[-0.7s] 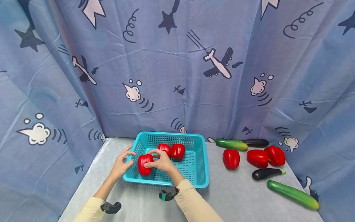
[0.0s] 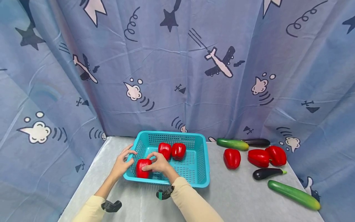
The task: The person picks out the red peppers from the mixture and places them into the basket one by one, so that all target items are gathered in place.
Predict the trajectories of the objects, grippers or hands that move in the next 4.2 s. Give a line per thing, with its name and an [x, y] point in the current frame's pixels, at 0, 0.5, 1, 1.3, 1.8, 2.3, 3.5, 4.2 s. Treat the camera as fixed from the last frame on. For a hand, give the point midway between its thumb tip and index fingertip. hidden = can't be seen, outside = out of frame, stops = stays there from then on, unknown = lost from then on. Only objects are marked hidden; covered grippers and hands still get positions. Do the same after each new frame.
right hand: [152, 163] [153, 165] [152, 165] [154, 162] [163, 157] [175, 152] [221, 158] [243, 157]

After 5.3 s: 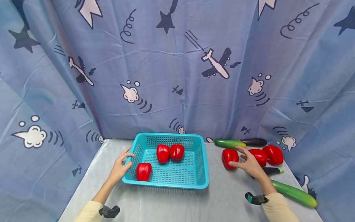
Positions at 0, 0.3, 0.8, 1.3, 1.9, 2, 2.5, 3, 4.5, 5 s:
red bell pepper: [230, 159] [230, 159] [230, 159] [230, 158] [231, 157] [231, 156] [226, 153] [220, 151] [191, 150] [183, 153]
right hand: [239, 154] [237, 152] [236, 153] [237, 152] [238, 152] [237, 151] [232, 146] [227, 145] [199, 144] [190, 148]

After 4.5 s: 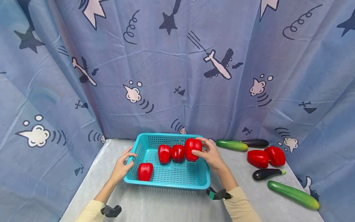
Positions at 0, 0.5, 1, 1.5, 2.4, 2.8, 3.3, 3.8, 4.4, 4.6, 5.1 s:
red bell pepper: [193, 150] [185, 154] [177, 158] [170, 161] [161, 166] [160, 169] [159, 171] stops
right hand: [200, 145] [192, 148] [183, 152] [176, 155] [168, 159] [166, 162] [165, 165] [166, 167] [167, 168] [167, 168] [170, 163]

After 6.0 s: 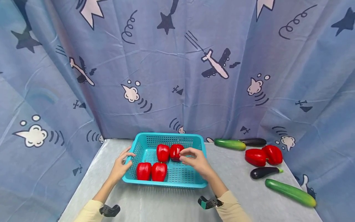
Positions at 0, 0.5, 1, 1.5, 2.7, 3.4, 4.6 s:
right hand: [187, 156] [201, 158] [225, 158] [247, 163] [272, 157] [265, 153] [263, 152]

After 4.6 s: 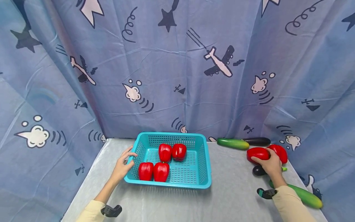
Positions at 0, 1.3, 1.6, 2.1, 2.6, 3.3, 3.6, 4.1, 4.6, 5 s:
red bell pepper: [258, 155] [261, 152] [260, 152] [254, 151] [243, 150] [232, 149] [225, 148] [210, 148] [201, 150] [195, 152]
right hand: [267, 152] [270, 150] [268, 149] [262, 148] [249, 146] [237, 144] [231, 142] [218, 144] [211, 145] [204, 146]

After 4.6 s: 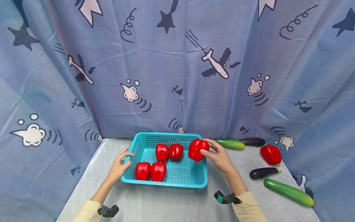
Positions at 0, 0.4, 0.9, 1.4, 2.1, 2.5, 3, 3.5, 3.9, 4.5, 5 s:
red bell pepper: [198, 150] [192, 152] [185, 155] [178, 161] [174, 168] [176, 170] [174, 173] stops
right hand: [208, 145] [201, 146] [193, 148] [186, 153] [181, 159] [182, 163] [181, 166] [180, 168] [180, 167] [181, 164] [186, 155]

